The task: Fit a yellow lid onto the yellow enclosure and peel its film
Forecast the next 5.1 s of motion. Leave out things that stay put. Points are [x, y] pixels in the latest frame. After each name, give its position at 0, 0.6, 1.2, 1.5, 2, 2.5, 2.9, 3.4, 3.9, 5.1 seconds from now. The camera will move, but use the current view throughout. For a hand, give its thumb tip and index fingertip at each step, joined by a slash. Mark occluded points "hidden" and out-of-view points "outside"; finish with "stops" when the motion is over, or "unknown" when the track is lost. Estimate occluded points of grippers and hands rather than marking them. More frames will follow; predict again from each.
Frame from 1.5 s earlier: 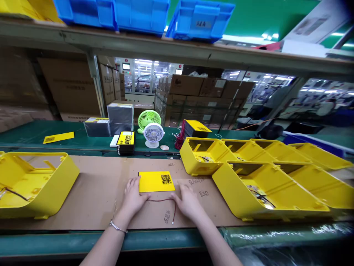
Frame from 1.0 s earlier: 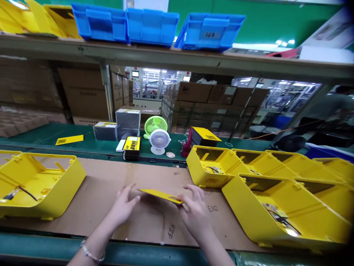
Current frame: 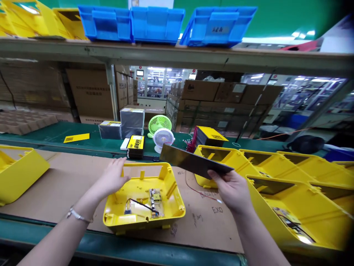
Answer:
yellow QR-code panel with wire: [195, 162] [162, 163] [154, 175] [156, 176] [152, 177] [154, 174] [157, 177] [167, 168] [168, 174] [167, 175]
yellow enclosure: [145, 198] [166, 209] [171, 208] [173, 208] [172, 209] [171, 209] [171, 207] [173, 203] [167, 188] [167, 188]
left hand: [130, 175]/[128, 158] [143, 163]/[146, 155] [146, 170]/[152, 169] [145, 170]/[151, 165] [146, 165]/[147, 170] [145, 171]/[146, 170] [141, 171]/[145, 170] [140, 168]/[145, 168] [151, 186]/[149, 163] [129, 147]/[131, 147]
right hand: [210, 170]/[209, 164] [177, 164]/[174, 161] [167, 174]/[158, 163] [166, 173]/[168, 171] [155, 173]/[158, 173] [154, 182]/[143, 179] [160, 188]/[162, 189] [192, 171]/[189, 172] [185, 187]/[183, 169] [179, 164]/[179, 164]

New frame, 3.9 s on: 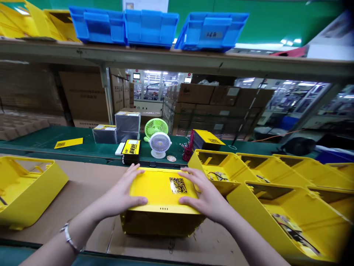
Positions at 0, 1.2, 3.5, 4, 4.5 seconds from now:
yellow QR-code panel with wire: [163, 185] [163, 184] [172, 189] stops
yellow enclosure: [162, 201] [163, 200] [176, 210] stops
yellow printed cover label with window: [132, 147] [129, 148] [135, 202] [136, 195] [144, 209]
left hand: [144, 199]/[143, 172] [122, 153]/[125, 154] [120, 178]/[154, 173] [116, 172]/[152, 166] [120, 188]/[145, 171]
right hand: [182, 199]/[180, 178] [175, 172]/[175, 172] [235, 259]/[223, 255] unknown

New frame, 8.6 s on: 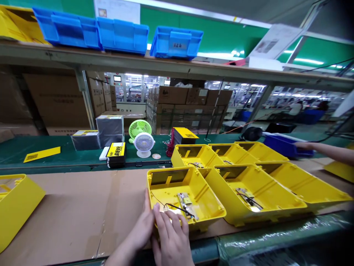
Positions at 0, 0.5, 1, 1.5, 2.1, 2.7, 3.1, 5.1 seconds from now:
yellow QR-code panel with wire: [169, 177] [187, 177] [200, 175] [245, 170] [248, 169] stops
yellow enclosure: [185, 198] [205, 198] [218, 196] [263, 190] [262, 186] stops
yellow QR-code panel with wire: [186, 133] [186, 133] [186, 133] [186, 133] [186, 133] [185, 132] [183, 131] [135, 204]
yellow enclosure: [252, 194] [259, 191] [272, 186] [310, 180] [292, 163] stops
yellow enclosure: [307, 185] [306, 182] [314, 179] [344, 173] [326, 162] stops
left hand: [156, 201]/[155, 188] [160, 204]/[162, 197] [156, 207]/[157, 203] [155, 211]/[157, 205] [152, 203]/[154, 201] [149, 196]/[150, 196] [149, 195]/[150, 196] [126, 188]/[139, 188]
right hand: [156, 230]/[154, 207] [178, 223]/[174, 206] [201, 222]/[197, 205] [257, 208]/[262, 192] [199, 188]/[197, 178] [182, 138]/[182, 134] [183, 139]/[183, 138] [159, 210]/[149, 203]

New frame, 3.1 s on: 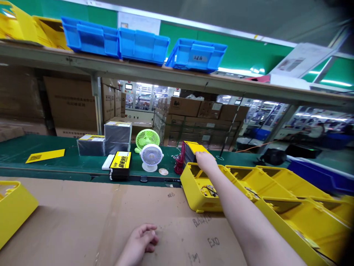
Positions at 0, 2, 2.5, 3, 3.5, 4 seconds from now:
yellow QR-code panel with wire: [197, 149] [138, 242] [134, 237] [131, 236] [134, 228] [141, 228]
left hand: [155, 230]/[156, 229] [129, 215]/[144, 215] [127, 215]/[138, 212] [123, 215]/[134, 213] [119, 214]/[114, 206] [112, 213]/[124, 211]
right hand: [198, 157]/[197, 156] [169, 257]/[156, 244] unknown

